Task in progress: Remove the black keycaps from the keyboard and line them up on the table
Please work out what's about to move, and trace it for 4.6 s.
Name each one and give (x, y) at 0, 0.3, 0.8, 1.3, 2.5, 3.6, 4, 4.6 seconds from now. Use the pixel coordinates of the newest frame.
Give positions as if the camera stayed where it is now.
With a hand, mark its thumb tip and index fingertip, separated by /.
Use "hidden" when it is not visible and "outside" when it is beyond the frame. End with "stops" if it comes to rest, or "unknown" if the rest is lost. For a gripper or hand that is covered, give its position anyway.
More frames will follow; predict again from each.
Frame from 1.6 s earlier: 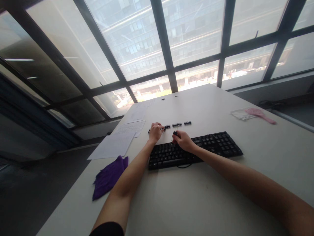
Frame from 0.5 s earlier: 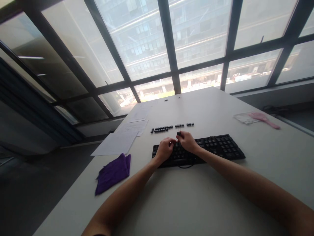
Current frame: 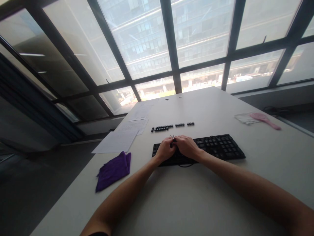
black wire keycap puller: (174, 140) (178, 137) (180, 134) (180, 133) (180, 133) (182, 131) (183, 131) (179, 137)
black keycap: hidden (177, 144) (177, 142) (177, 140) (170, 128) stops
left hand: (175, 144)/(177, 145) (179, 146)/(179, 145) (178, 144)/(178, 141) (177, 144)/(180, 141) (171, 129)/(171, 128) (169, 128)/(170, 128) (175, 135)/(179, 135) (175, 144)/(180, 144)
right hand: (176, 142)/(175, 144) (178, 139)/(179, 142) (178, 137)/(179, 140) (178, 135)/(179, 138) (178, 135)/(179, 139) (179, 133)/(180, 137) (180, 133)/(181, 136) (179, 140)/(180, 143)

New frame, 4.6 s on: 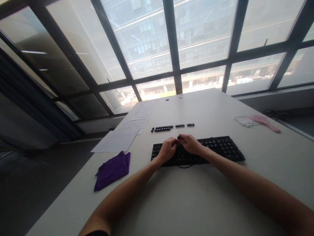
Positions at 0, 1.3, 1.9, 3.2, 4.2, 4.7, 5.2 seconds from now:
black wire keycap puller: (179, 138) (182, 133) (183, 131) (183, 131) (187, 128) (183, 133) (182, 135)
black keycap: hidden (178, 141) (179, 141) (170, 133) (172, 128) stops
left hand: (175, 144)/(179, 145) (178, 143)/(179, 138) (180, 144)/(182, 140) (170, 133)/(172, 133) (170, 127)/(171, 126) (179, 142)/(184, 141) (179, 142)/(182, 144)
right hand: (179, 140)/(180, 143) (180, 135)/(181, 137) (180, 134)/(182, 136) (180, 133)/(182, 136) (184, 130)/(184, 133) (182, 135)/(184, 138) (181, 137)/(183, 141)

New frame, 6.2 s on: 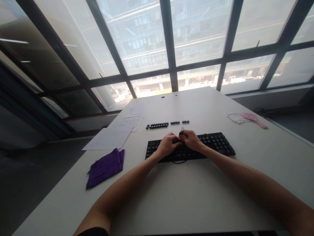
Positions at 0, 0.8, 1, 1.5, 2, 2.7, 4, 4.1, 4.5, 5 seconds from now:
black wire keycap puller: (181, 134) (182, 131) (183, 130) (185, 128) (184, 129) (185, 128) (182, 131) (182, 133) (182, 134) (186, 130)
black keycap: (179, 141) (179, 139) (179, 138) (179, 137) (168, 130) (169, 126) stops
left hand: (181, 144)/(180, 141) (180, 141)/(180, 137) (179, 141)/(182, 137) (178, 138)/(180, 136) (168, 131)/(170, 130) (170, 127)/(171, 126) (178, 139)/(182, 140) (178, 140)/(181, 141) (183, 143)/(183, 142) (184, 141)/(184, 139)
right hand: (180, 136)/(180, 139) (180, 133)/(181, 136) (181, 132)/(181, 135) (182, 130)/(183, 133) (181, 130)/(182, 134) (181, 130)/(182, 134) (181, 133)/(182, 137) (180, 135)/(182, 138) (182, 137)/(182, 140) (183, 132)/(185, 136)

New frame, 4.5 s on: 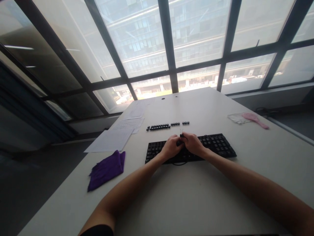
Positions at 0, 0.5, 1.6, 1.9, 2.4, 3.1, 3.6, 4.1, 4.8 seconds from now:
black wire keycap puller: (182, 136) (186, 131) (203, 122) (203, 121) (202, 121) (200, 121) (195, 123) (185, 132) (181, 138)
black keycap: hidden (184, 140) (172, 131) (173, 127) stops
left hand: (183, 144)/(183, 143) (184, 143)/(184, 141) (173, 131)/(173, 129) (173, 128)/(174, 126) (172, 127)/(173, 127) (171, 127)/(172, 126) (172, 126)/(173, 124) (181, 141)/(185, 141) (185, 143)/(186, 142)
right hand: (182, 138)/(182, 141) (183, 134)/(185, 137) (200, 118)/(200, 124) (201, 118)/(201, 123) (198, 118)/(199, 124) (196, 120)/(196, 125) (191, 123)/(192, 128) (184, 134)/(187, 138) (183, 139)/(184, 141)

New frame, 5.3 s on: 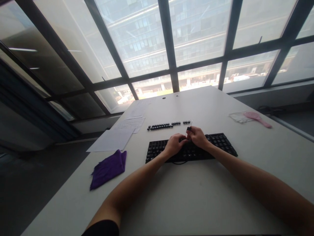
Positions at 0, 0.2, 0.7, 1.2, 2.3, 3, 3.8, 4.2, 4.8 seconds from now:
black wire keycap puller: (189, 129) (188, 129) (188, 129) (189, 129) (189, 129) (187, 129) (191, 127) (195, 123) (190, 129)
black keycap: (187, 139) (186, 138) (184, 137) (185, 137) (174, 131) (174, 125) stops
left hand: (187, 141)/(187, 140) (186, 140)/(186, 138) (184, 140)/(186, 137) (185, 140)/(188, 138) (174, 133)/(174, 132) (174, 126)/(174, 126) (168, 123)/(170, 123) (183, 137)/(187, 138) (183, 139)/(189, 139)
right hand: (186, 132)/(188, 136) (185, 132)/(187, 135) (185, 131)/(187, 134) (186, 131)/(188, 134) (186, 131)/(187, 135) (185, 131)/(187, 135) (187, 128)/(188, 132) (191, 124)/(192, 129) (188, 131)/(190, 134)

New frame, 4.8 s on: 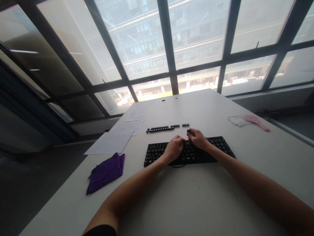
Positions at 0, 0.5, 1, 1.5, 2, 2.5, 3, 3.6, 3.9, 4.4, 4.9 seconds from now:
black wire keycap puller: (189, 132) (185, 137) (190, 130) (188, 131) (191, 128) (191, 128) (190, 129) (190, 129) (190, 129) (190, 129) (193, 126)
black keycap: hidden hidden (189, 140) (185, 138) (187, 139) (176, 130) (176, 129) (175, 127) (174, 128) (174, 128) hidden
left hand: (182, 142)/(188, 142) (186, 145)/(188, 143) (189, 144)/(188, 142) (185, 142)/(185, 137) (187, 142)/(189, 140) (176, 132)/(178, 130) (176, 129)/(177, 130) (176, 128)/(176, 128) (175, 128)/(175, 128) (174, 129)/(175, 128) (180, 131)/(183, 131)
right hand: (187, 134)/(189, 137) (186, 139)/(188, 141) (188, 134)/(190, 137) (186, 134)/(186, 136) (188, 130)/(189, 133) (187, 131)/(188, 134) (187, 130)/(188, 134) (187, 131)/(187, 134) (187, 131)/(187, 134) (187, 131)/(188, 134) (190, 128)/(191, 131)

